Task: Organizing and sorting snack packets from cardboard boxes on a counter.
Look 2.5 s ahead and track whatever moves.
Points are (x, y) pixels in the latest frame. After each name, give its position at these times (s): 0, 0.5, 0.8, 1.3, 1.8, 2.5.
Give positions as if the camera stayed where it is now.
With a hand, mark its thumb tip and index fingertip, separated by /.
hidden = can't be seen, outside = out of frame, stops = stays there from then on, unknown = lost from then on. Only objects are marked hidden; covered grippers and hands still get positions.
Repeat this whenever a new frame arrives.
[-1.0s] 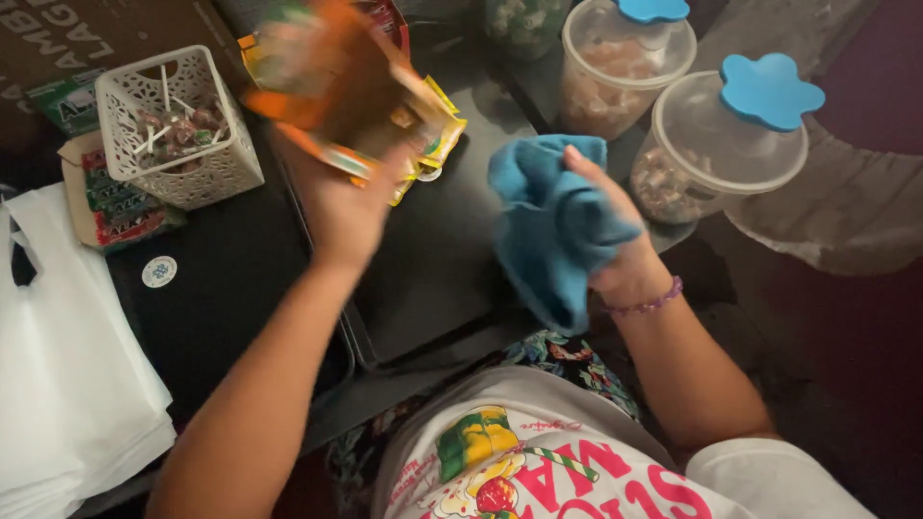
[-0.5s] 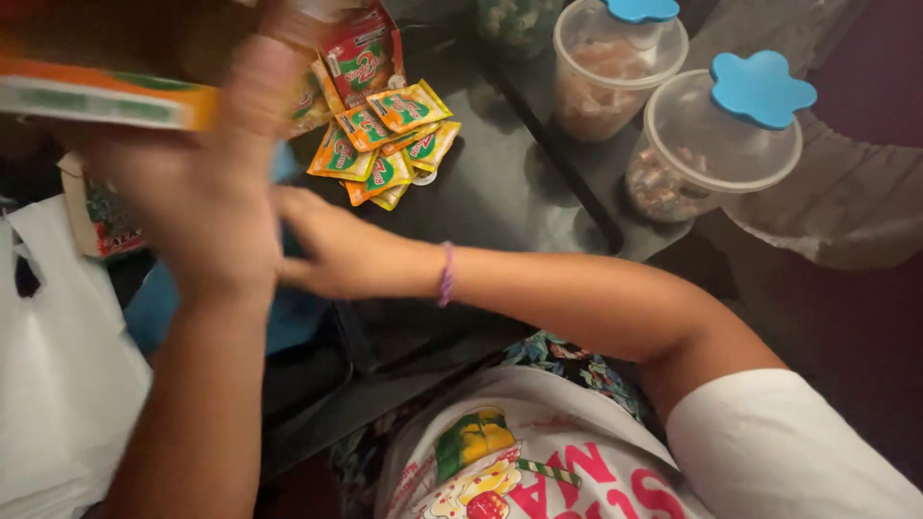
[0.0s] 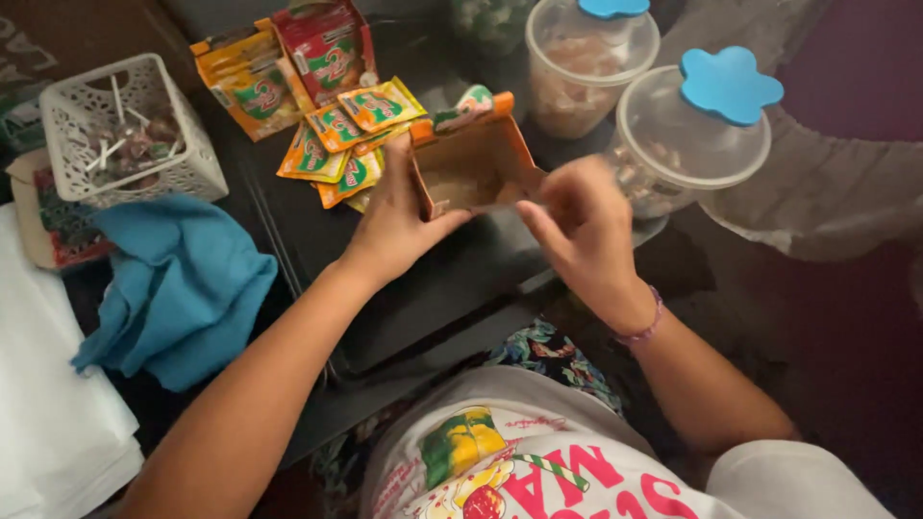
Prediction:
orange cardboard display box: (470, 161) (487, 169) (482, 167) (484, 157) (483, 131) (483, 131)
blue cloth: (180, 288) (180, 288) (180, 288) (180, 288) (147, 277) (434, 289)
left hand: (470, 214)/(421, 130) (496, 231)/(510, 216) (486, 257)/(490, 200) (491, 246)/(496, 188) (265, 281)/(252, 293) (376, 140)/(388, 134)
right hand: (517, 199)/(538, 192) (497, 236)/(572, 125) (509, 234)/(565, 122) (496, 222)/(548, 114) (525, 211)/(567, 125) (470, 256)/(456, 201)

